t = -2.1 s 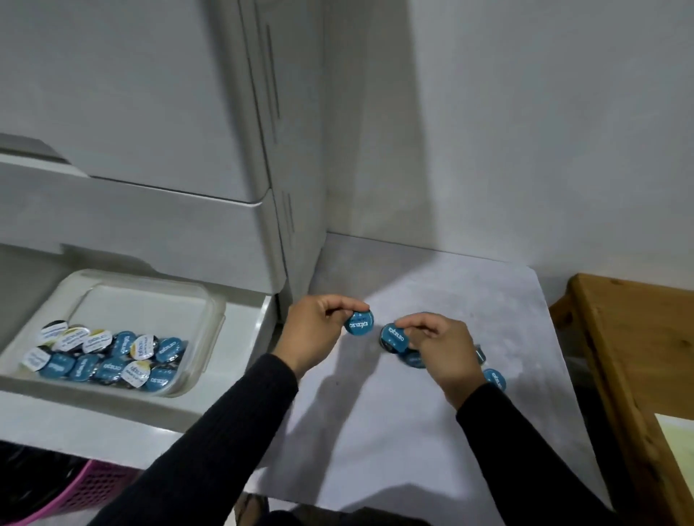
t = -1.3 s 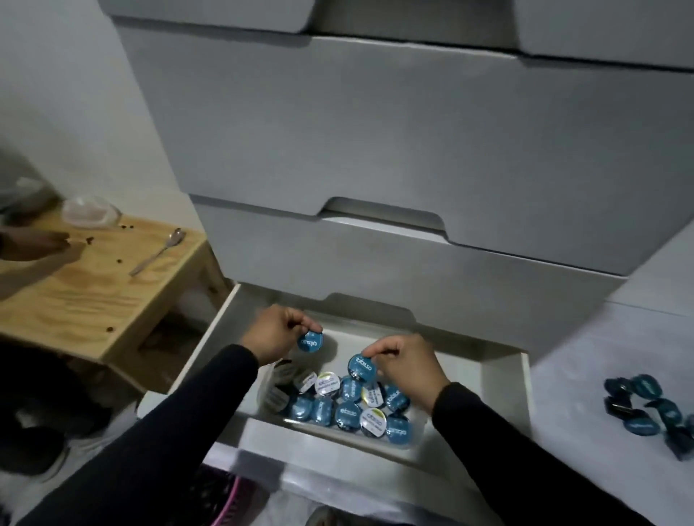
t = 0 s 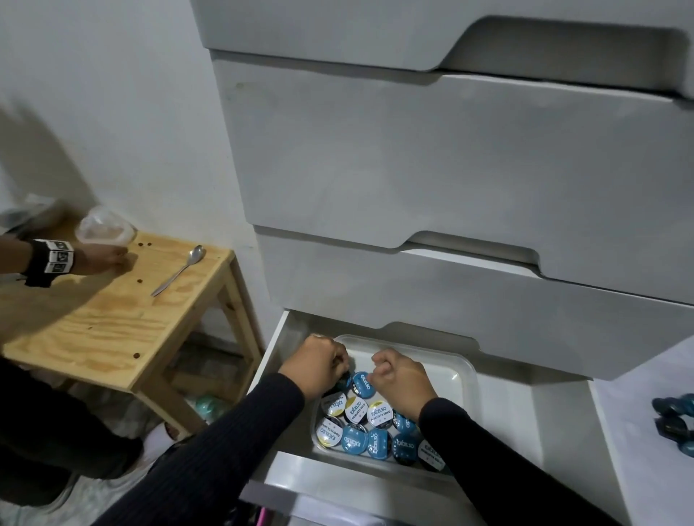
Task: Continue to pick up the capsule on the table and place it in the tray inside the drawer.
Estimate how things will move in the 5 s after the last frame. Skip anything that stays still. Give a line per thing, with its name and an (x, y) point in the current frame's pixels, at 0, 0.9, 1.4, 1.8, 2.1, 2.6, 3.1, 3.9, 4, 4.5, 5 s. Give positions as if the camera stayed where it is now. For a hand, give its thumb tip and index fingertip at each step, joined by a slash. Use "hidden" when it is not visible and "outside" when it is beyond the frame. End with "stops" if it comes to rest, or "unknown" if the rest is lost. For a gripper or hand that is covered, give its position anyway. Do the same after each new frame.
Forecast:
blue-lidded coffee capsule: (671, 427) (671, 427) (671, 427) (671, 427) (669, 440) (666, 462) (693, 483) outside outside (678, 474) (648, 418)
blue-lidded coffee capsule: (687, 447) (687, 447) (688, 444) (689, 442) (680, 449) (675, 451) (679, 457) outside outside (690, 455) outside
left hand: (346, 360)/(350, 360) (467, 395)/(461, 365) outside outside outside/(692, 439) (677, 436)/(676, 434) outside outside outside (676, 464)/(693, 465) (649, 406)/outside
right hand: (367, 374)/(370, 361) (503, 392)/(508, 384) outside outside outside/(686, 439) outside/(687, 438) outside outside outside outside outside

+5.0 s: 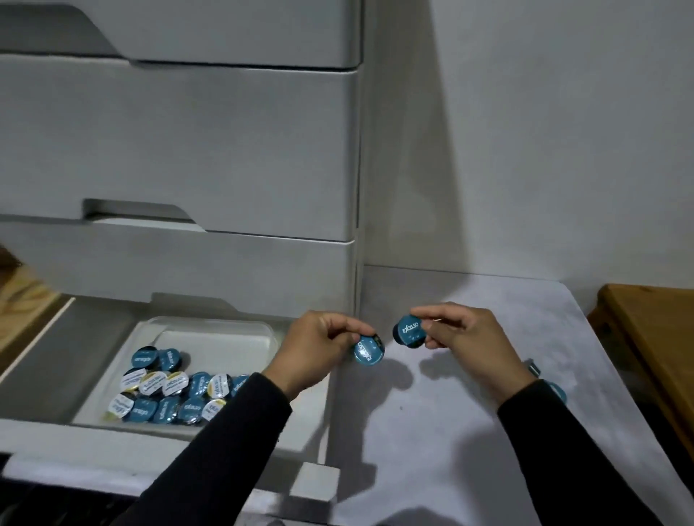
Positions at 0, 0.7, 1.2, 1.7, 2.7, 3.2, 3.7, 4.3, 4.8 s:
blue-lidded coffee capsule: (368, 349) (188, 349) (198, 359) (193, 360) stops
blue-lidded coffee capsule: (410, 331) (202, 356) (215, 360) stops
white-lidded coffee capsule: (493, 373) (493, 373) (493, 373) (493, 373) (493, 373) (494, 375) (492, 380) (480, 368) (368, 333)
blue-lidded coffee capsule: (512, 393) (512, 393) (512, 393) (512, 393) (512, 393) (514, 395) (510, 402) (503, 383) (400, 344)
left hand: (354, 337)/(373, 336) (172, 332)/(185, 338) (175, 345)/(188, 350) (173, 336)/(186, 335) (366, 345)/(372, 330) (492, 370)/(502, 366) (491, 379)/(504, 376) (474, 359)/(492, 360) (355, 325)/(376, 323)
right hand: (423, 323)/(412, 311) (206, 346)/(189, 346) (220, 346)/(213, 345) (201, 344)/(215, 334) (401, 370)/(401, 372) (536, 397)/(520, 376) (523, 406)/(508, 398) (523, 381)/(513, 379) (415, 336)/(408, 331)

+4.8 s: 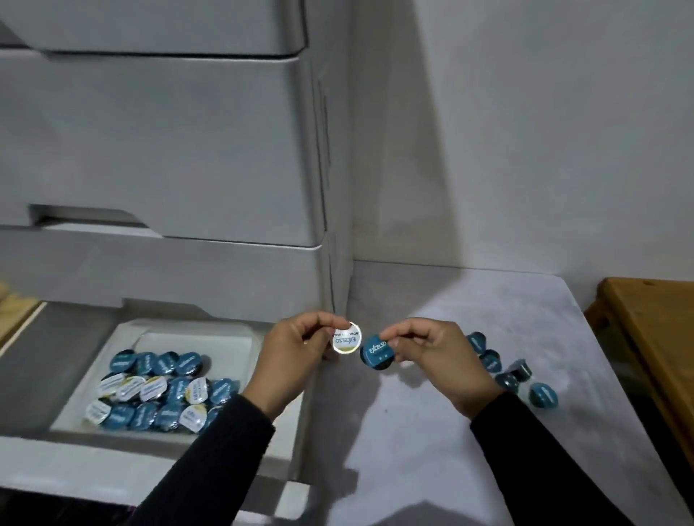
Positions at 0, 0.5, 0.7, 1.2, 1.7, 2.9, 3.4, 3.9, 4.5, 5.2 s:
white-lidded coffee capsule: (346, 337) (205, 352) (208, 354) (219, 360) (214, 368) stops
blue-lidded coffee capsule: (376, 351) (220, 365) (220, 361) (228, 366) stops
white-lidded coffee capsule: (454, 348) (454, 348) (454, 348) (454, 348) (454, 348) (454, 348) (456, 348) (453, 348) (446, 348) (438, 343)
blue-lidded coffee capsule: (543, 396) (543, 396) (543, 396) (543, 396) (543, 396) (543, 396) (537, 392) (537, 393) (536, 403) (491, 376)
left hand: (329, 332)/(349, 330) (185, 337)/(196, 342) (192, 336)/(195, 344) (197, 340)/(211, 349) (198, 352)/(199, 356) (404, 397)/(406, 364) (455, 354)/(462, 342) (466, 348)/(466, 341) (460, 345)/(459, 339) (428, 343)/(446, 334)
right hand: (390, 343)/(381, 340) (225, 351)/(207, 354) (226, 350)/(205, 354) (234, 350)/(220, 357) (232, 353)/(229, 354) (448, 379)/(450, 369) (544, 392)/(540, 383) (537, 388)/(540, 383) (545, 400)/(537, 384) (509, 373)/(503, 370)

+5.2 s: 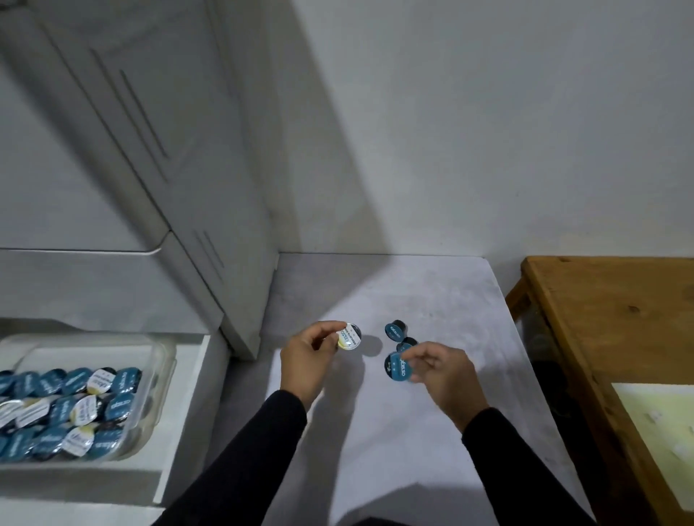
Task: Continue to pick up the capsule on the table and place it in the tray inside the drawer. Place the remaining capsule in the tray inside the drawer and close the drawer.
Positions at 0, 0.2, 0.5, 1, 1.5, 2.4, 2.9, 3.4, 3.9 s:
white-lidded coffee capsule: (348, 336) (301, 330) (159, 338) outside (7, 359) (25, 353) outside stops
blue-lidded coffee capsule: (398, 367) (344, 342) (195, 355) (7, 384) (32, 354) (42, 355) (22, 355) stops
left hand: (334, 337)/(348, 328) (281, 332)/(295, 321) (126, 341)/(139, 327) outside outside outside/(16, 340) outside outside (90, 396)/(86, 368)
right hand: (413, 363)/(402, 361) (359, 339)/(346, 336) (208, 347)/(183, 347) (15, 375)/outside (37, 348)/(17, 346) (43, 350)/(29, 349) outside/(22, 341) outside (113, 398)/(140, 390)

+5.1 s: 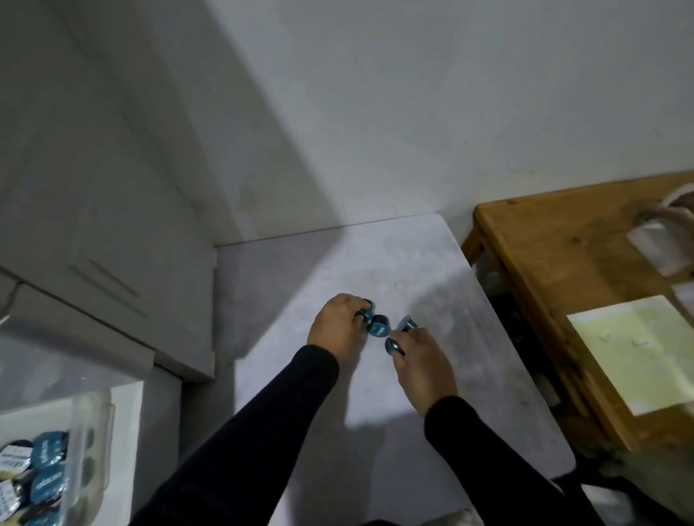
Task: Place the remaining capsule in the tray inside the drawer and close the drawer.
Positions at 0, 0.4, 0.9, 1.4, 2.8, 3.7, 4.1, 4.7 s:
blue-lidded coffee capsule: (364, 313) (363, 315) (351, 334) (350, 361) outside outside outside outside
blue-lidded coffee capsule: (394, 346) (395, 350) (390, 352) (385, 370) outside outside outside outside
left hand: (359, 317)/(371, 306) (351, 314)/(366, 311) (338, 332)/(353, 325) (335, 353)/(348, 346) outside outside outside outside
right hand: (397, 350)/(392, 336) (397, 357)/(391, 349) (393, 348)/(389, 341) (392, 362)/(386, 354) outside outside outside outside

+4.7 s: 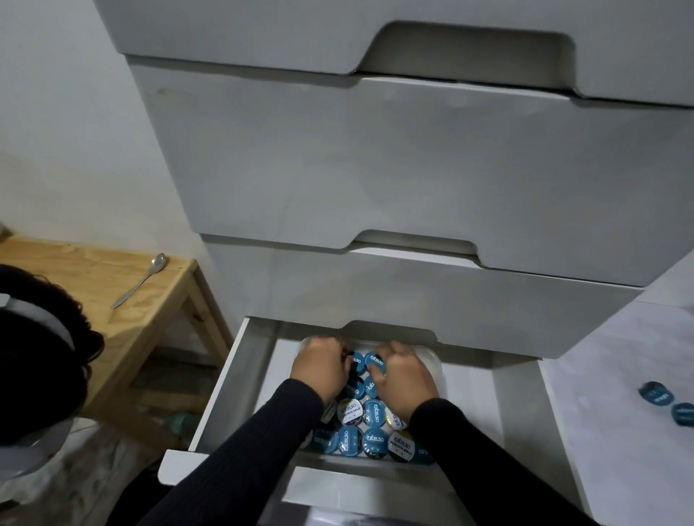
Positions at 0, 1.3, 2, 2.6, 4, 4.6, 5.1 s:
blue-lidded coffee capsule: (357, 362) (464, 398) hidden hidden hidden hidden hidden
blue-lidded coffee capsule: (374, 362) (479, 395) hidden hidden hidden hidden hidden
blue-lidded coffee capsule: (655, 394) (655, 394) (659, 395) (661, 393) (407, 366) (395, 363) (392, 364)
blue-lidded coffee capsule: (683, 414) hidden (679, 412) (674, 419) (435, 381) (417, 364) (411, 365)
left hand: (351, 350)/(347, 347) outside/(683, 392) (668, 397)/(678, 392) (657, 387)/(669, 380) (396, 362)/(410, 354) (379, 350)/(394, 351) (379, 356)/(388, 350)
right hand: (370, 359)/(374, 351) outside outside/(688, 401) outside (458, 383)/(450, 378) (433, 367)/(427, 357) (424, 365)/(417, 369)

